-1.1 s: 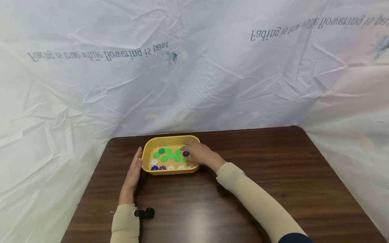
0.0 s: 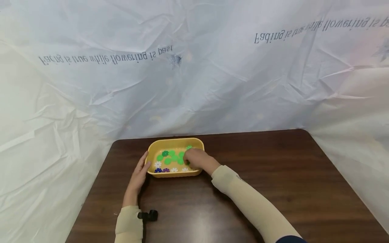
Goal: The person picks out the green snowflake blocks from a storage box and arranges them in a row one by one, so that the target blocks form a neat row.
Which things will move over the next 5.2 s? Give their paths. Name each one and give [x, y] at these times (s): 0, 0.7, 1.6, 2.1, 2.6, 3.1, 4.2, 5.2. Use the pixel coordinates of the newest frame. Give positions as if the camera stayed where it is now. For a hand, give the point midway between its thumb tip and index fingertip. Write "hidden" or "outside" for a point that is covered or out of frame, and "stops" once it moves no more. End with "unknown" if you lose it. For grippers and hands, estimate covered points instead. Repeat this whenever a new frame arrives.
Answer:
green snowflake block: [187, 162] hidden [202, 149] [210, 148] [214, 154] [219, 156] hidden [220, 157]
right hand: [191, 166] [189, 165] [199, 152] [208, 150] [212, 157] [218, 159] [189, 151] [187, 156]

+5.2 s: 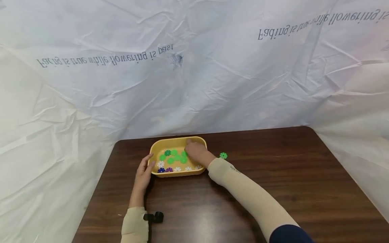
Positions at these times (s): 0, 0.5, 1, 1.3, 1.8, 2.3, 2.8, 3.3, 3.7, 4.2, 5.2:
green snowflake block: hidden hidden [192, 154] [196, 152] [209, 146] [222, 147] [230, 150] [232, 153] stops
right hand: [190, 155] [188, 155] [191, 158] [195, 159] [207, 151] [221, 152] [229, 154] [232, 159] [232, 160] [214, 150] [185, 165]

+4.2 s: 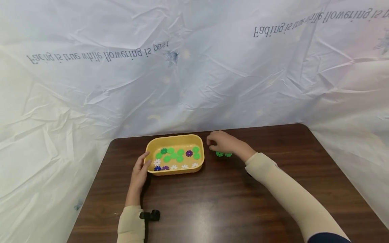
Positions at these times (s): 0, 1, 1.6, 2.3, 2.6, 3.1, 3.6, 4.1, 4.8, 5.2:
green snowflake block: [180, 159] [179, 159] [180, 159] [182, 158] [182, 157] [184, 156] [202, 148] [221, 149] [235, 151] [236, 152]
right hand: [210, 149] [182, 164] [182, 164] [181, 162] [181, 161] [187, 162] [202, 155] [220, 154] [236, 155] [236, 155]

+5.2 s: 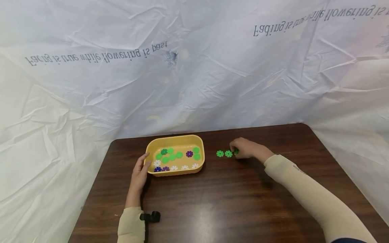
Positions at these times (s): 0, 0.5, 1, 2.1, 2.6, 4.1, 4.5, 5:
green snowflake block: [179, 155] [179, 155] [179, 155] [177, 156] hidden [210, 153] [223, 152] [234, 150]

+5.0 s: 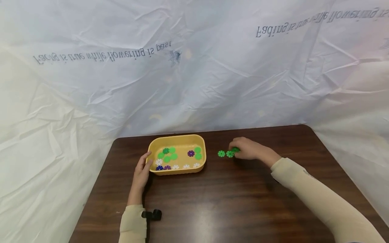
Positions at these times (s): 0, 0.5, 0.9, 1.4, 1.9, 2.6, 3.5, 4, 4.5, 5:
green snowflake block: [235, 150] [246, 151] stops
green snowflake block: [174, 157] [174, 157] [174, 157] [174, 157] [174, 157] [174, 158] [179, 156] [190, 156] [205, 151] [224, 148]
right hand: [234, 154] [245, 154] [247, 155] [242, 152] [192, 152] [179, 163] [179, 161] [188, 161] [203, 156] [223, 154]

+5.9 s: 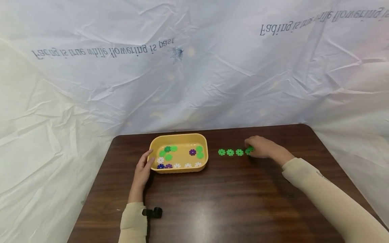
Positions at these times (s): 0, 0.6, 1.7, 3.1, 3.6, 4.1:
green snowflake block: [168, 157] [168, 157] [168, 157] [178, 159] [179, 156] [190, 154]
right hand: [250, 153] [259, 155] [196, 150] [181, 160] [179, 162] [187, 159]

